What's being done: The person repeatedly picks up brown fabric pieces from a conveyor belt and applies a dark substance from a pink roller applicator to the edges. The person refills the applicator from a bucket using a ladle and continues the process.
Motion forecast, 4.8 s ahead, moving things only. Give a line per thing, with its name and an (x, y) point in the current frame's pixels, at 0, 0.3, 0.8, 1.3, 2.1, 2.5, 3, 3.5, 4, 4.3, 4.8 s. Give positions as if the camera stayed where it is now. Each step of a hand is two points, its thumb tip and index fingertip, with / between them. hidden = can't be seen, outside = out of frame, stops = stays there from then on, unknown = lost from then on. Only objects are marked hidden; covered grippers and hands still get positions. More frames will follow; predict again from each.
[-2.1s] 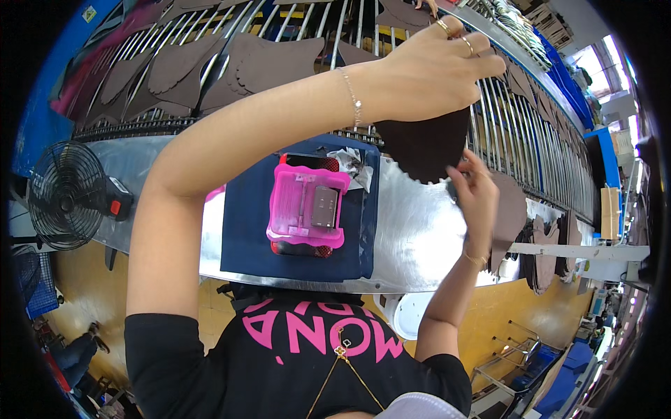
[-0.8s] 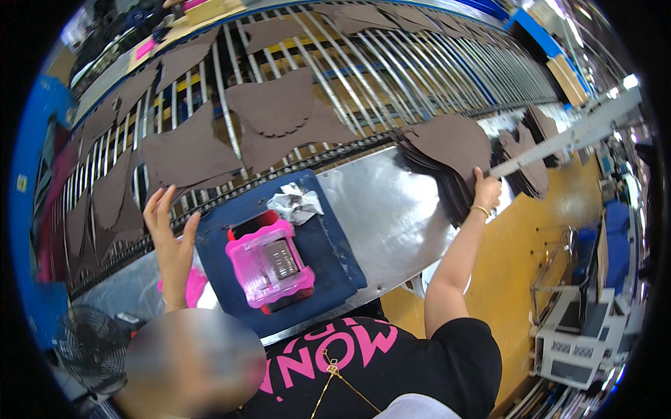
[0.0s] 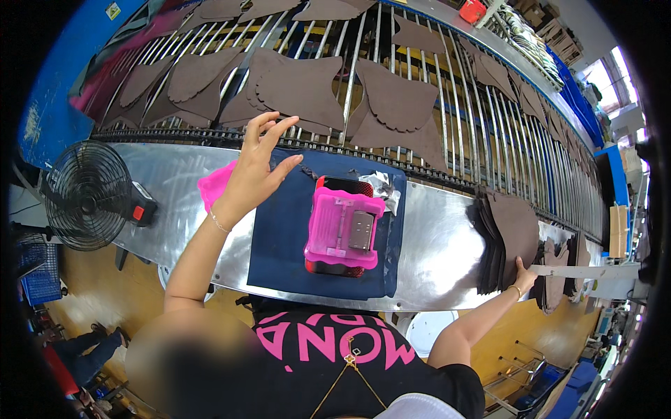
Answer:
brown scalloped fabric piece: (516, 228) (520, 232) (500, 120) (324, 100) (443, 238) (507, 225) (415, 99) (389, 105) (385, 107) stops
brown scalloped fabric piece: hidden hidden hidden (517, 227) (517, 227) (517, 227) (517, 227) (517, 227) (519, 224) (511, 226) (534, 184)
left hand: (298, 160)/(296, 119) (310, 158)/(311, 118) (377, 130)/(372, 100) (187, 136)/(194, 127) (330, 208)/(331, 202) (457, 216)/(443, 182) (371, 95)/(369, 87) (354, 105)/(335, 88) (361, 114)/(355, 92) (347, 126)/(342, 102) (378, 145)/(378, 112)
right hand: (518, 258)/(527, 274) (533, 254)/(540, 250) (563, 196)/(586, 186) (373, 200)/(378, 182) (443, 258)/(449, 251) (537, 280)/(541, 275) (522, 264)/(531, 271) (519, 269)/(528, 273) (531, 265)/(536, 266) (506, 263)/(515, 270) (547, 237)/(549, 231)

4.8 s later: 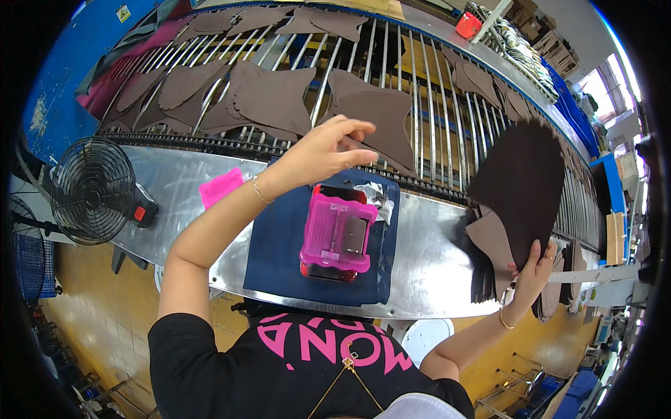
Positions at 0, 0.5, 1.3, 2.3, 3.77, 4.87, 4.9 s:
brown scalloped fabric piece: (521, 189) (388, 106) (362, 204) (478, 138) (404, 103) stops
brown scalloped fabric piece: (491, 239) (491, 239) (491, 239) (491, 239) (506, 229) (375, 201) (383, 210)
left hand: (371, 154)/(371, 124) (272, 160)/(270, 150) (258, 198)/(254, 196) (306, 164)/(308, 145) (300, 184)/(305, 168) (259, 196)/(260, 189) (275, 200)/(275, 192)
right hand: (537, 241)/(540, 236) (436, 194)/(435, 187) (412, 245)/(409, 237) (453, 172)/(462, 166) (519, 255)/(523, 256) (402, 251)/(407, 245) (408, 254)/(414, 247)

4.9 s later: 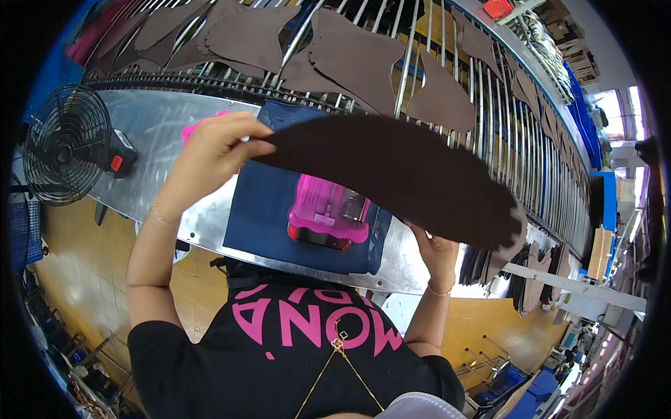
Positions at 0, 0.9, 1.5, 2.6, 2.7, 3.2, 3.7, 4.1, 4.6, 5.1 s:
brown scalloped fabric piece: (393, 173) (459, 106) (406, 106) stops
brown scalloped fabric piece: hidden (521, 222) (521, 222) (434, 81) (378, 65) (360, 151) (473, 248) (478, 158) (439, 68) (422, 71)
left hand: (266, 148)/(266, 138) (305, 123)/(310, 95) (284, 105)/(298, 88) (290, 82)/(290, 70) (215, 70)/(224, 62) (230, 139)/(231, 133) (382, 202)/(385, 200) (509, 103)/(534, 87) (352, 18)/outside (321, 60)/(330, 18)
right hand: (407, 222)/(414, 215) (491, 148)/(492, 143) (492, 248)/(500, 260) (469, 171)/(468, 162) (405, 168)/(417, 149) (411, 206)/(405, 195) (475, 276)/(478, 268) (502, 206)/(505, 200) (446, 98)/(448, 97) (504, 220)/(509, 227)

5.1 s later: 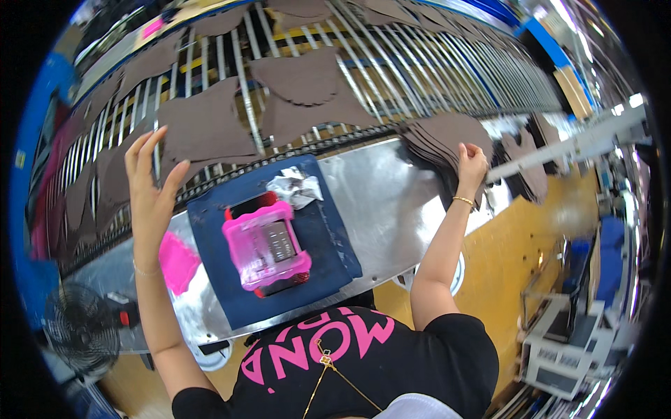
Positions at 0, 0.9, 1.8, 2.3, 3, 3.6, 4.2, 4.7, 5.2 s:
brown scalloped fabric piece: (453, 141) (434, 97) (225, 157) (390, 206) (306, 134) (310, 82) (283, 95) stops
brown scalloped fabric piece: hidden hidden (454, 147) (454, 147) (454, 147) (454, 147) (454, 147) (464, 146) (369, 66)
left hand: (183, 164)/(164, 130) (238, 177)/(220, 135) (137, 269)/(136, 263) (268, 242)/(266, 233) (322, 69)/(319, 69) (206, 137)/(210, 97) (209, 156)/(202, 118) (220, 172)/(214, 130) (248, 172)/(220, 121)
right hand: (459, 144)/(469, 145) (463, 143)/(461, 111) (303, 221)/(301, 214) (424, 216)/(426, 212) (339, 134)/(350, 120) (314, 105)/(311, 105) (457, 159)/(472, 161) (481, 165)/(486, 170) (472, 132)/(460, 119)

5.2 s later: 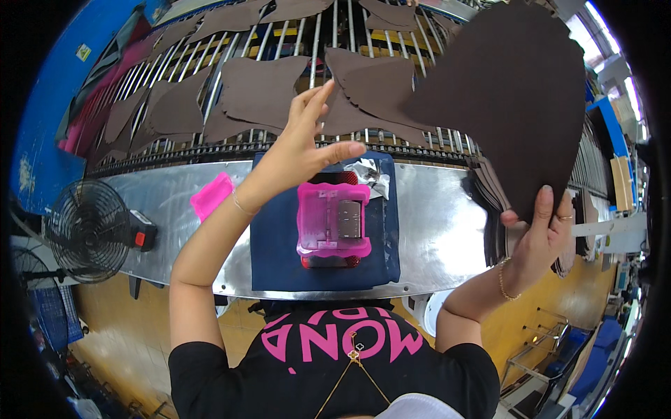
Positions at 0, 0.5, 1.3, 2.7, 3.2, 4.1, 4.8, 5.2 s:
brown scalloped fabric piece: (508, 105) (335, 90) (449, 234) (401, 76) stops
brown scalloped fabric piece: hidden (513, 195) (513, 195) (513, 195) (514, 194) (333, 98) (419, 214) (502, 182)
left hand: (352, 144)/(339, 89) (179, 139)/(183, 132) (344, 218)/(352, 210) (296, 171)/(296, 160) (291, 177)/(293, 166) (178, 162)/(184, 157) (297, 210)/(299, 203) (385, 213)/(394, 194)
right hand: (547, 185)/(539, 172) (364, 197)/(368, 183) (469, 250)/(470, 247) (526, 206)/(526, 207) (515, 226)/(525, 235) (369, 194)/(370, 174) (438, 235)/(437, 228) (526, 217)/(527, 227)

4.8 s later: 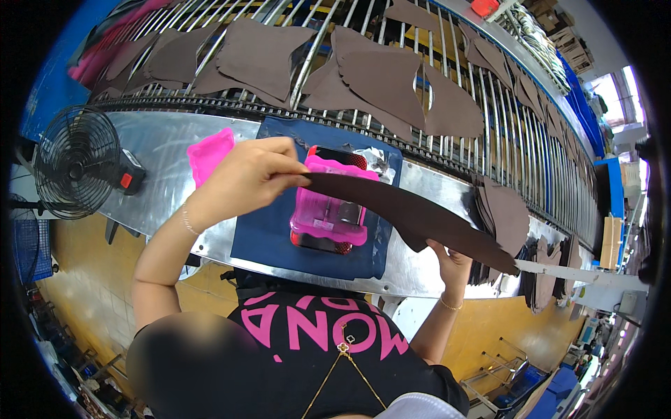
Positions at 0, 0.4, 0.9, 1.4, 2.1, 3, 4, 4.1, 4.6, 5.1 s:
brown scalloped fabric piece: (419, 215) (506, 204) (461, 121) (444, 120) (444, 120) (444, 120) (444, 120) (444, 120) (444, 120) hidden
brown scalloped fabric piece: (506, 215) (506, 215) (506, 215) (506, 215) (507, 218) (546, 192) (358, 163) (401, 195) (518, 220) (448, 112)
left hand: (299, 183)/(303, 175) (389, 205)/(403, 188) (268, 146)/(268, 123) (259, 132)/(267, 114) (274, 145)/(281, 129) (322, 149)/(332, 129) (243, 160)/(243, 158) (286, 170)/(284, 164) (409, 180)/(407, 176) (494, 58)/(519, 38)
right hand: (430, 241)/(431, 233) (519, 243)/(517, 253) (494, 153)/(497, 148) (520, 222)/(526, 221) (498, 251)/(506, 262) (532, 238)/(543, 228) (405, 210)/(404, 199) (423, 225)/(425, 217) (502, 259)/(500, 264) (471, 137)/(468, 136)

